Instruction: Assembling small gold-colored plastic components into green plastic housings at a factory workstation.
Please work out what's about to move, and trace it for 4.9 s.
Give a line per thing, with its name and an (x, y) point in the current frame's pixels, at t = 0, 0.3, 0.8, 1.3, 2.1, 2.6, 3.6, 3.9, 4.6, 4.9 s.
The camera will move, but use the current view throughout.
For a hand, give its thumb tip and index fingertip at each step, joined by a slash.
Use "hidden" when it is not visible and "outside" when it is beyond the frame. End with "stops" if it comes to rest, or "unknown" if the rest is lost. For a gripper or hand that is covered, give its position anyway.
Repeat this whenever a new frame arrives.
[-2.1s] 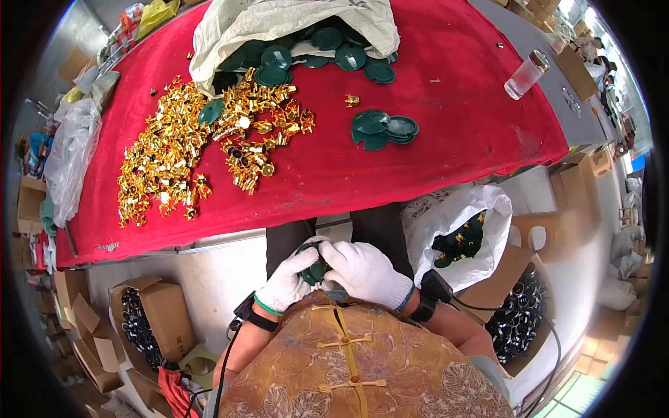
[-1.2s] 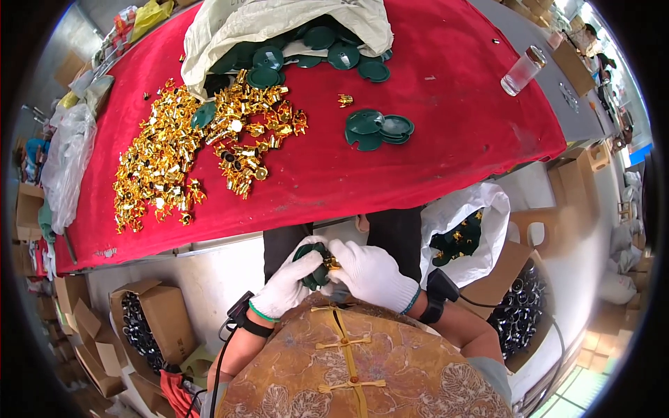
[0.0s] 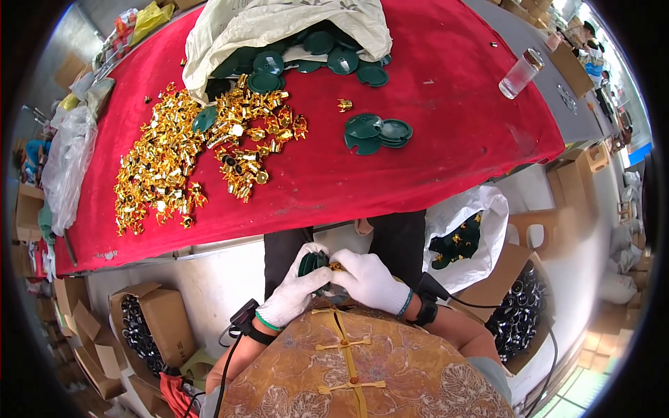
stack of green plastic discs: (313, 265) (315, 269) (300, 259) (303, 265) (300, 264) (297, 261) (279, 261) (274, 293) (282, 317) (268, 322)
gold plastic component: (336, 266) (331, 266) (320, 256) (321, 259) (318, 256) (314, 253) (297, 247) (297, 298) (292, 322) (290, 330)
left hand: (327, 272)/(328, 252) (336, 282)/(329, 254) (316, 263)/(312, 242) (310, 259)/(310, 244) (307, 257)/(306, 244) (303, 252)/(304, 239) (282, 249)/(284, 234) (286, 301)/(288, 277) (303, 330)/(302, 313) (286, 336)/(287, 314)
right hand: (329, 276)/(334, 263) (333, 266)/(331, 275) (338, 282)/(334, 271) (343, 315)/(330, 308) (337, 308)/(330, 308) (324, 308)/(318, 307) (347, 314)/(337, 314) (394, 334)/(374, 333) (319, 289)/(325, 284) (305, 272)/(312, 268)

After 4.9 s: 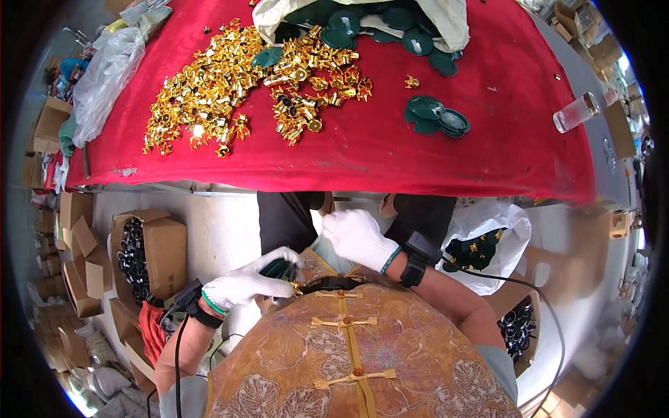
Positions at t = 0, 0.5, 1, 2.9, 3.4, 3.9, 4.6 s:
stack of green plastic discs: (277, 272) (269, 253) (290, 227) (310, 229) (310, 237) (309, 229) (319, 240)
gold plastic component: (297, 286) (292, 256) (308, 219) (334, 232) (331, 240) (334, 234) hidden
left hand: (292, 292)/(298, 270) (278, 253)/(290, 233) (279, 207)/(305, 201) (329, 243)/(329, 217) (315, 221)/(330, 216) (334, 255)/(328, 211) (338, 267)/(337, 224)
right hand: (326, 234)/(334, 232) (367, 264)/(372, 261) (351, 235)/(349, 205) (328, 249)/(334, 231) (331, 252)/(333, 230) (331, 243)/(333, 217) (334, 241)/(339, 226)

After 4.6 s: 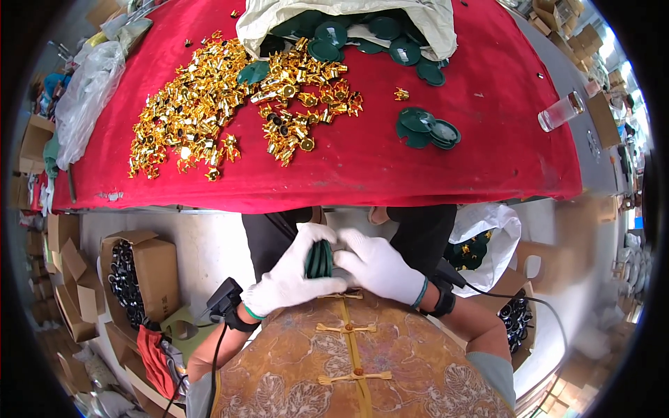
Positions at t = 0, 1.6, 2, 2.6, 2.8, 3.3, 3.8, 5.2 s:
stack of green plastic discs: (319, 260) (306, 245) (321, 267) (308, 248) (310, 252) (319, 258) (310, 256) (328, 275)
gold plastic component: hidden (329, 248) (337, 266) (333, 254) (331, 259) (331, 254) (332, 249) (342, 264)
left hand: (340, 285)/(336, 243) (331, 267)/(325, 228) (338, 289)/(336, 247) (328, 275)/(329, 228) (329, 275)/(331, 236) (340, 280)/(332, 237) (335, 281)/(328, 239) (341, 283)/(343, 250)
right hand: (334, 259)/(337, 244) (330, 263)/(331, 236) (333, 253)/(333, 260) (327, 269)/(328, 237) (332, 272)/(330, 249) (331, 257)/(333, 254) (327, 257)/(329, 250) (334, 254)/(332, 260)

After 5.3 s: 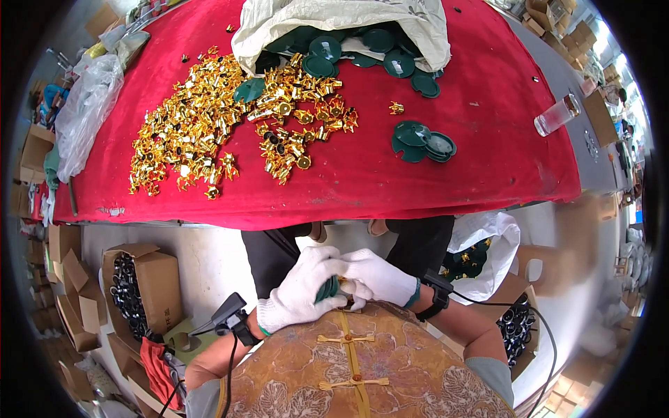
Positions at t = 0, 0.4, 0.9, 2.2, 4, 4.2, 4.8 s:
stack of green plastic discs: (328, 288) (307, 259) (319, 279) (306, 258) (320, 287) (325, 293) (326, 289)
gold plastic component: (342, 279) (330, 260) (335, 272) (328, 262) (340, 285) stops
left hand: (340, 297)/(346, 267) (328, 277)/(323, 239) (339, 291)/(332, 258) (325, 271)/(322, 244) (345, 319)/(337, 271) (346, 317)/(343, 279) (348, 316)/(343, 270)
right hand: (334, 265)/(332, 277) (326, 272)/(327, 244) (333, 259)/(331, 271) (326, 272)/(326, 249) (338, 298)/(338, 275) (340, 290)/(343, 282) (337, 297)/(342, 280)

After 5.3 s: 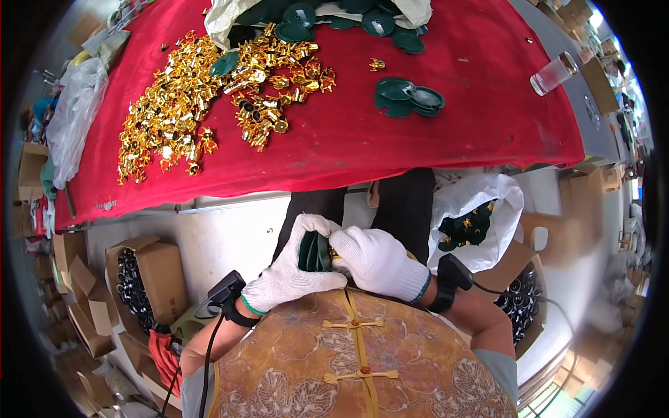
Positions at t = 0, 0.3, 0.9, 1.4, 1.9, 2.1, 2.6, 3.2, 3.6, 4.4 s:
stack of green plastic discs: (315, 253) (329, 268) (312, 252) (306, 234) (317, 255) (326, 261) (309, 245) (312, 231) (308, 232) (286, 220)
gold plastic component: (333, 252) (345, 257) (333, 253) (329, 235) (336, 247) (339, 251) (332, 245) (335, 240) (458, 192) hidden
left hand: (342, 284)/(327, 234) (340, 272)/(341, 245) (336, 283)/(328, 236) (332, 264)/(317, 220) (340, 279)/(330, 236) (338, 269)/(340, 239) (335, 279)/(328, 230) (326, 236)/(323, 205) (313, 214)/(319, 204) (287, 200)/(291, 194)
right hand: (336, 265)/(330, 240) (335, 241)/(335, 257) (333, 266)/(332, 244) (329, 248)/(333, 225) (327, 247)/(331, 251) (335, 238)/(330, 253) (326, 258)/(330, 238) (338, 224)/(333, 242) (457, 195)/(458, 193) (458, 205)/(463, 199)

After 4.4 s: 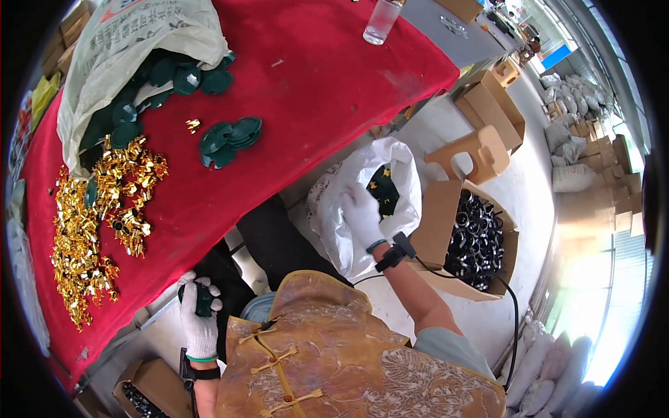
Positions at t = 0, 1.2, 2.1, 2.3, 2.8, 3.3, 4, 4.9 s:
stack of green plastic discs: (200, 300) (200, 275) (201, 226) (212, 227) (213, 228) (219, 225) (227, 226) (218, 301)
white woven sack of assembled parts: (368, 204) (371, 199) (367, 201) (366, 198) (368, 205) (374, 198) (362, 192) (332, 220)
left hand: (189, 284)/(191, 276) (198, 257)/(195, 250) (213, 229)/(209, 200) (221, 228)/(220, 199) (223, 228)/(220, 199) (229, 226)/(224, 196) (240, 224)/(229, 196) (206, 291)/(213, 276)
right hand: (346, 195)/(348, 186) (367, 181)/(368, 183) (341, 191)/(352, 182) (335, 168)/(338, 162) (378, 204)/(382, 193) (333, 220)/(341, 205) (308, 196)/(315, 186) (175, 170)/(171, 161)

